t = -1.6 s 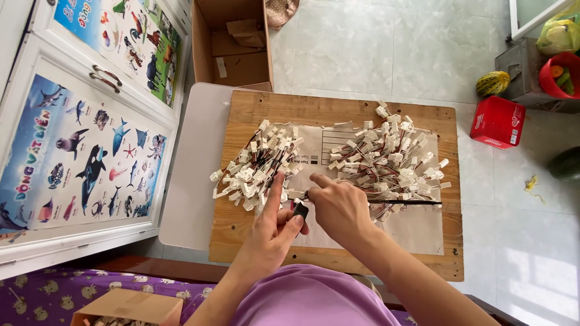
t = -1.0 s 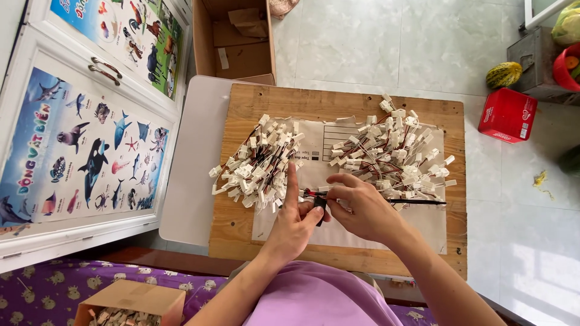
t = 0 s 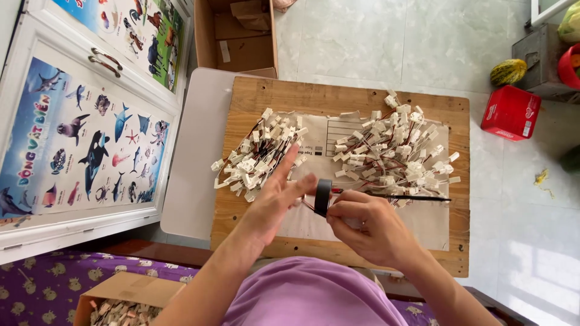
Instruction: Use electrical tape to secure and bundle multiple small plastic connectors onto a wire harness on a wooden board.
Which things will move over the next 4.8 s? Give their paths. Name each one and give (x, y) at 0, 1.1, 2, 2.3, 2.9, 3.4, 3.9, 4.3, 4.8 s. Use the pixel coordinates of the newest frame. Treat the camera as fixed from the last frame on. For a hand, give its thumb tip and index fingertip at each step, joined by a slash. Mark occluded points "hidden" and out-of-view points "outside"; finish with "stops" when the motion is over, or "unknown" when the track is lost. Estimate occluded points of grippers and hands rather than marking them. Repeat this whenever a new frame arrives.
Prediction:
black electrical tape roll: (323, 197) (324, 214) (303, 247) (308, 249) (301, 180) (260, 147) (309, 162) (330, 181) (300, 179)
short wire harness with white connectors: (326, 216) (332, 208) (323, 230) (322, 240) (321, 197) (274, 164) hidden hidden hidden
short wire harness with white connectors: hidden hidden hidden hidden hidden hidden (402, 156) (370, 182) (337, 186)
left hand: (314, 183)/(297, 149) (326, 226)/(310, 191) (315, 218)/(317, 225) (313, 218)/(316, 223) (326, 187)/(310, 170) (278, 156)/(264, 142) (335, 170)/(320, 152) (350, 187)/(342, 168) (312, 187)/(308, 169)
right hand: (335, 222)/(328, 218) (343, 209)/(337, 212) (332, 228)/(327, 220) (334, 239)/(328, 233) (326, 215)/(319, 210) (362, 151)/(355, 144) (409, 146)/(402, 149) (391, 165)/(410, 148) (323, 198)/(321, 180)

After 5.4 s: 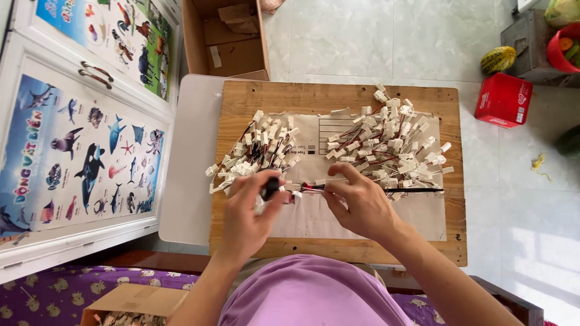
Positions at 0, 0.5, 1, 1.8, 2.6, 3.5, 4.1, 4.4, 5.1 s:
black electrical tape roll: (269, 188) (318, 207) (317, 206) (342, 195) (337, 213) (307, 246) (278, 177) (256, 141) (322, 165)
short wire harness with white connectors: (322, 188) (326, 194) (326, 191) (344, 208) (344, 212) (333, 221) (295, 214) (269, 175) hidden
left hand: (292, 199)/(287, 183) (320, 205)/(285, 160) (319, 191)/(291, 154) (339, 206)/(308, 131) (332, 233)/(309, 187) (314, 215)/(322, 223) (299, 180)/(288, 166) (278, 148)/(258, 135) (343, 173)/(331, 157)
right hand: (326, 196)/(326, 193) (330, 202)/(327, 198) (327, 206)/(324, 199) (346, 215)/(340, 210) (359, 217)/(350, 219) (336, 218)/(335, 211) (326, 198)/(313, 195) (358, 177)/(361, 175) (378, 190)/(369, 179)

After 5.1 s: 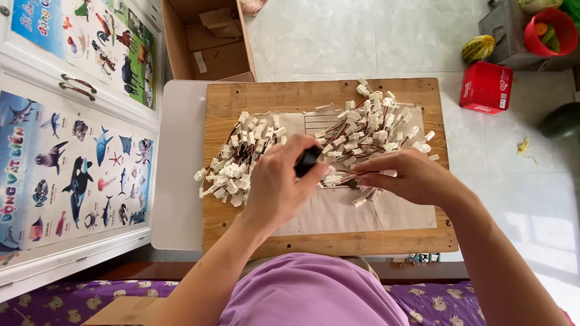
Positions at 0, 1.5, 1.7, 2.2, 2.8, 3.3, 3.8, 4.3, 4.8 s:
black electrical tape roll: (307, 160) (298, 208) (306, 204) (308, 201) (308, 201) (311, 201) (304, 193) (331, 199) (333, 187)
short wire harness with white connectors: (358, 174) (312, 188) (313, 187) (314, 187) (316, 186) (317, 188) (312, 201) (346, 192) (342, 195)
left hand: (328, 167)/(316, 152) (295, 205)/(273, 171) (307, 200)/(269, 161) (308, 191)/(273, 154) (310, 195)/(278, 153) (312, 186)/(282, 153) (288, 177)/(261, 144) (331, 214)/(292, 135) (328, 198)/(288, 121)
right hand: (364, 182)/(356, 172) (318, 192)/(317, 189) (320, 193)/(318, 190) (317, 196)/(319, 189) (319, 194)/(325, 191) (319, 198)/(320, 191) (325, 205)/(316, 196) (338, 193)/(336, 193) (339, 199)/(334, 202)

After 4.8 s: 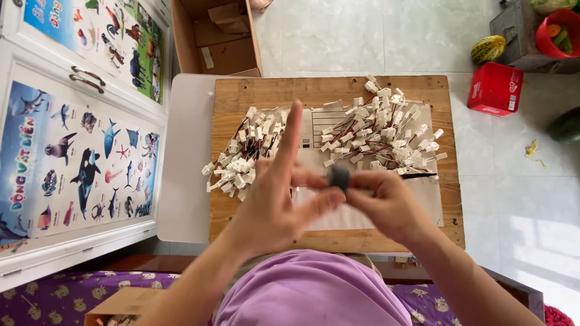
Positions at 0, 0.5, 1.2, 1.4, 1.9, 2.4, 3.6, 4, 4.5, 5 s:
black electrical tape roll: (338, 181) (318, 196) (299, 197) (294, 174) (239, 142) (267, 162) (308, 204) (315, 195) (317, 196) (320, 174)
short wire harness with white connectors: (346, 190) (332, 187) (320, 188) (321, 200) (257, 175) hidden hidden hidden hidden hidden
short wire harness with white connectors: hidden hidden hidden hidden hidden (365, 205) (322, 183) (324, 183) (323, 183) (328, 195)
left hand: (333, 192)/(292, 115) (331, 204)/(330, 167) (304, 195)/(306, 189) (314, 180)/(303, 163) (261, 149)/(243, 136) (289, 162)/(276, 153) (309, 205)/(288, 164) (317, 190)/(281, 152) (316, 178)/(292, 153) (314, 171)/(286, 118)
right hand: (343, 195)/(338, 197) (333, 193)/(330, 182) (329, 194)/(323, 188) (320, 205)/(313, 204) (360, 200)/(354, 193) (362, 205)/(359, 193) (326, 191)/(328, 186) (327, 192)/(327, 188) (326, 195)/(324, 186) (335, 206)/(330, 200)

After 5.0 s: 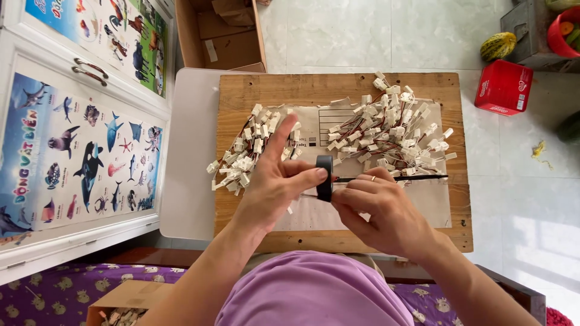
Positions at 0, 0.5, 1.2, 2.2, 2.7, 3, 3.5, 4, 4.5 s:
black electrical tape roll: (324, 177) (333, 192) (321, 207) (295, 173) (247, 139) (305, 157) (279, 178) (311, 208) (313, 205)
short wire harness with white connectors: (332, 198) (335, 215) (332, 201) (322, 194) (259, 166) hidden hidden hidden hidden
short wire harness with white connectors: hidden hidden hidden hidden hidden (382, 149) (317, 184) (325, 187) (327, 190)
left hand: (318, 174)/(290, 119) (302, 167)/(283, 123) (328, 217)/(325, 175) (318, 181)/(308, 164) (271, 142)/(248, 132) (328, 160)/(310, 150) (299, 182)/(290, 168) (311, 206)/(290, 165) (315, 200)/(285, 157)
right hand: (339, 209)/(333, 204) (346, 214)/(339, 215) (333, 208)/(328, 190) (324, 206)/(317, 202) (377, 145)/(364, 140) (381, 154)/(380, 147) (319, 188)/(316, 185) (329, 197)/(329, 195) (328, 192)/(330, 195)

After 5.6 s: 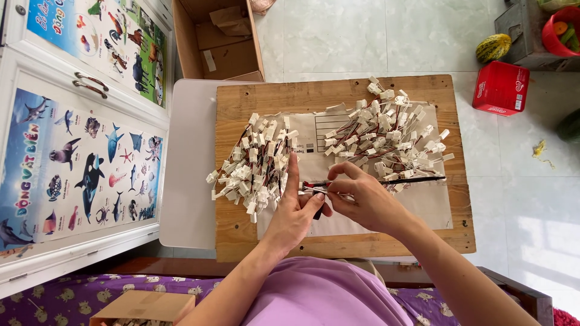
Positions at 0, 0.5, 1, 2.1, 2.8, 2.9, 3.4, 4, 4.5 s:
black electrical tape roll: (318, 204) (319, 202) (321, 204) (334, 200) (334, 203) (331, 199) (312, 208) (305, 218) (291, 236)
short wire harness with white connectors: (327, 192) (329, 193) (327, 192) (336, 222) (348, 187) (340, 192) (329, 203) (327, 207) (357, 196)
left hand: (321, 195)/(288, 153) (321, 197)/(291, 155) (317, 184)/(295, 153) (292, 163)/(290, 124) (318, 209)/(291, 136) (319, 207)/(299, 150) (318, 212)/(325, 178) (322, 211)/(321, 212) (301, 216)/(303, 220)
right hand: (330, 199)/(328, 196) (330, 200)/(331, 198) (327, 204)/(325, 199) (346, 224)/(345, 232) (359, 196)/(351, 194) (354, 200)/(345, 199) (330, 210)/(324, 194) (330, 213)/(328, 202) (363, 192)/(355, 188)

